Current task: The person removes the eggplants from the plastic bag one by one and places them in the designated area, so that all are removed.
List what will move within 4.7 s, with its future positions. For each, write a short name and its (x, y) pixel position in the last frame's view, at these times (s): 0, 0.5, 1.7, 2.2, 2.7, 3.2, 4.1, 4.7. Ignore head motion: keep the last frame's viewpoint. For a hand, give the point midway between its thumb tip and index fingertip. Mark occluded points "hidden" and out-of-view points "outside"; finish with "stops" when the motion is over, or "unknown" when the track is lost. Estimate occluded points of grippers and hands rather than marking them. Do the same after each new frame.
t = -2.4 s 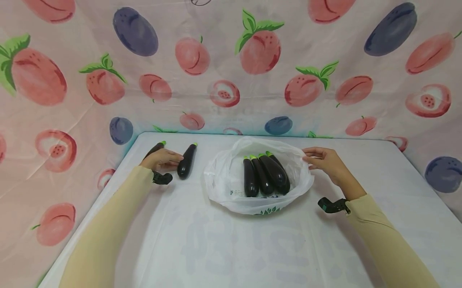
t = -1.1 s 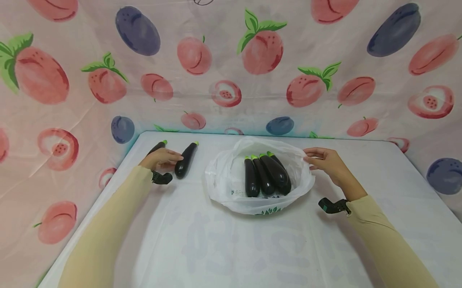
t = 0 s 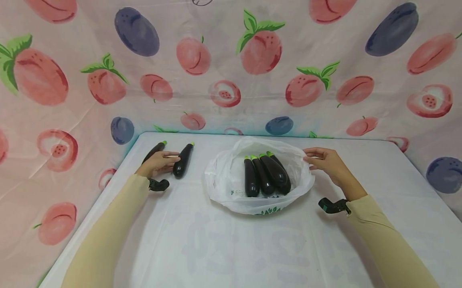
left hand: (181, 156) (179, 155) (181, 141) (200, 147) (220, 156) (234, 160) (244, 173) (248, 171)

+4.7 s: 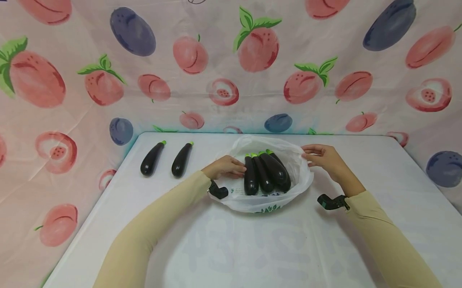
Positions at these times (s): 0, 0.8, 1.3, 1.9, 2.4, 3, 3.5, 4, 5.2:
dark purple eggplant: (250, 176) (251, 175) (251, 175) (252, 174) (253, 174) (253, 173) (253, 172) (252, 170) (245, 162)

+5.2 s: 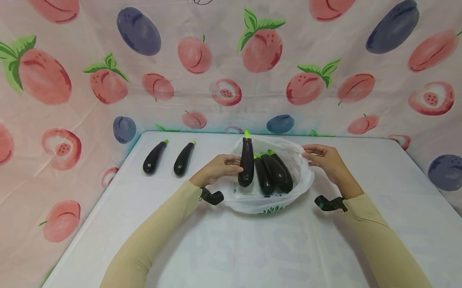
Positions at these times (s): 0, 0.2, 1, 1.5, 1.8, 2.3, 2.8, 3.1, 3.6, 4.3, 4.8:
dark purple eggplant: (247, 162) (244, 159) (224, 150) (208, 142) (197, 139) (178, 139) (168, 143) (166, 145) (166, 150) (168, 154) (170, 156)
left hand: (244, 165) (242, 162) (221, 155) (207, 147) (196, 145) (177, 144) (166, 147) (165, 148) (165, 153) (166, 156) (169, 156)

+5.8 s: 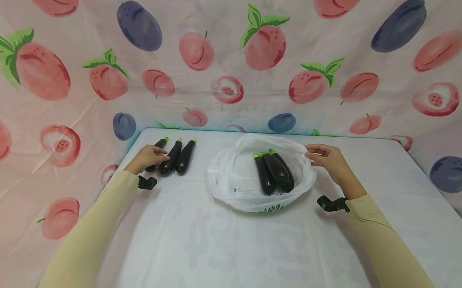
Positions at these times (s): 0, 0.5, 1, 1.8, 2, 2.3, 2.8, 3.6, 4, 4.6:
left hand: (170, 155) (167, 155) (164, 152) (172, 144) (177, 143) (185, 140) (199, 139) (225, 146) (234, 150) (247, 154)

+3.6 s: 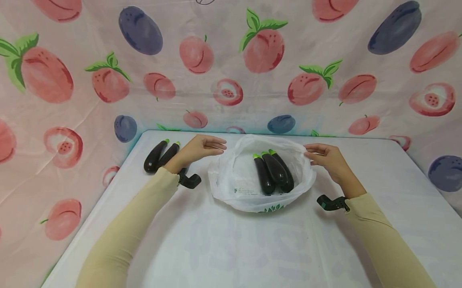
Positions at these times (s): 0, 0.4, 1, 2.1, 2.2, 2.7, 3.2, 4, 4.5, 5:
left hand: (226, 147) (234, 151) (247, 155) (257, 170) (257, 171) (258, 172) (260, 171) (264, 172) stops

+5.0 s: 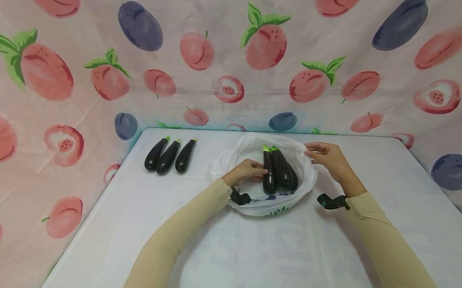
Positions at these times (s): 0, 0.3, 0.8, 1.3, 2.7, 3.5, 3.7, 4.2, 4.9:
dark purple eggplant: (269, 171) (269, 171) (269, 171) (265, 171) (261, 167) (255, 162) (253, 160) (241, 155) (224, 149)
left hand: (267, 170) (267, 170) (268, 170) (264, 170) (259, 168) (253, 163) (249, 162) (239, 156) (221, 150)

